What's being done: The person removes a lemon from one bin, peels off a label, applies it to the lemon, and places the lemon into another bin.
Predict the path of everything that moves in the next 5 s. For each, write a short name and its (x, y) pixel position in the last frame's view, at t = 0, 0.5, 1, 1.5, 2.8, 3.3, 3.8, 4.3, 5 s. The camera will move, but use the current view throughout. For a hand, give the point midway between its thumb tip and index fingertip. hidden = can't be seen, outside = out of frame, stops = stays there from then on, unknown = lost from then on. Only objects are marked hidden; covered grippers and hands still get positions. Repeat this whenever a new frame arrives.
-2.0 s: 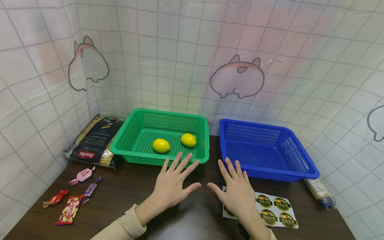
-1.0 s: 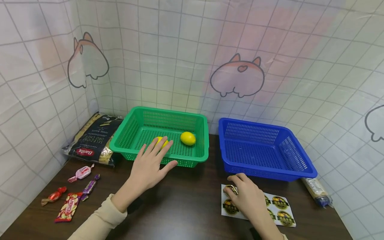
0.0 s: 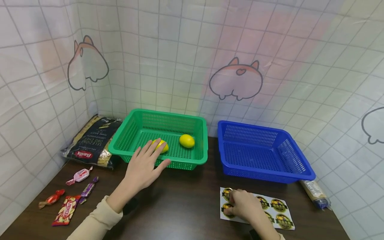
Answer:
left hand: (169, 150) (165, 148) (164, 148) (163, 145) (169, 131) (165, 132) (165, 138) (165, 144) (167, 142)
right hand: (226, 205) (226, 206) (226, 205) (225, 202) (203, 153) (200, 156) stops

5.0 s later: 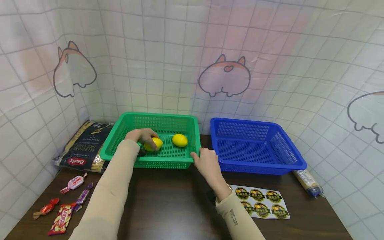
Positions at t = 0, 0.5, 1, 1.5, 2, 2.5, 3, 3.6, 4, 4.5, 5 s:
yellow lemon: (154, 144) (158, 128) (172, 129) (179, 156) (184, 183) (190, 196) (192, 201) stops
left hand: (161, 143) (166, 128) (177, 128) (184, 154) (191, 179) (196, 192) stops
right hand: (195, 155) (195, 155) (195, 155) (195, 155) (193, 154) (196, 150) (211, 163) (224, 182) (225, 184) stops

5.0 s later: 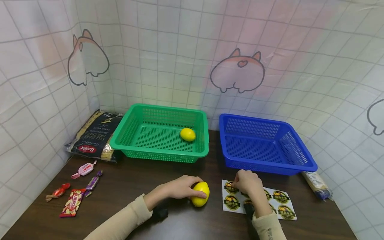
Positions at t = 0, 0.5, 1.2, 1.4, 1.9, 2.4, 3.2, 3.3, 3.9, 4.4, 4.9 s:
round black and gold sticker: (231, 187) (231, 187) (219, 182) (210, 185) (209, 188) (206, 189) (205, 189) (205, 190) stops
right hand: (231, 183) (232, 182) (222, 177) (215, 180) (212, 181) (208, 182) (207, 182) stops

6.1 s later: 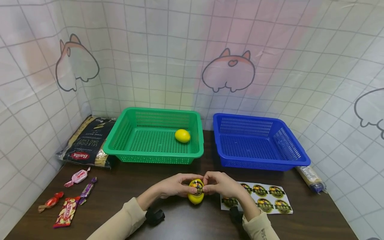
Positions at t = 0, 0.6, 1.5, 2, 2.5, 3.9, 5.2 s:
yellow lemon: (196, 191) (198, 187) (202, 183) (208, 181) (221, 169) (241, 140) (245, 136)
round black and gold sticker: (197, 187) (199, 185) (204, 181) (209, 181) (222, 170) (239, 139) (241, 135)
left hand: (200, 181) (201, 178) (202, 173) (197, 165) (199, 158) (217, 155) (220, 150)
right hand: (203, 185) (203, 180) (199, 178) (205, 177) (218, 165) (235, 138) (240, 133)

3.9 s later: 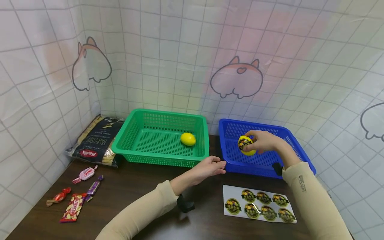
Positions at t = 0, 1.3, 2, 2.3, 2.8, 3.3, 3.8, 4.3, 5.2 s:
round black and gold sticker: (244, 145) (247, 140) (246, 140) (243, 143) (244, 145) (244, 143) hidden hidden (252, 137)
left hand: (222, 159) (225, 154) (225, 154) (225, 154) (225, 156) (225, 156) (225, 156) (226, 158) (207, 178)
right hand: (241, 143) (245, 139) (245, 139) (242, 141) (243, 142) (244, 138) (234, 133) (224, 141) (211, 165)

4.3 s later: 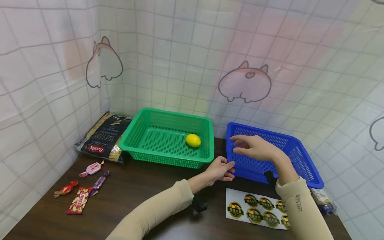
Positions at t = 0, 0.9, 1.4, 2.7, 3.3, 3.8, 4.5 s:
left hand: (230, 161) (211, 180) (204, 181) (192, 120) (196, 116) (197, 125) (199, 133)
right hand: (230, 144) (215, 168) (211, 166) (208, 150) stops

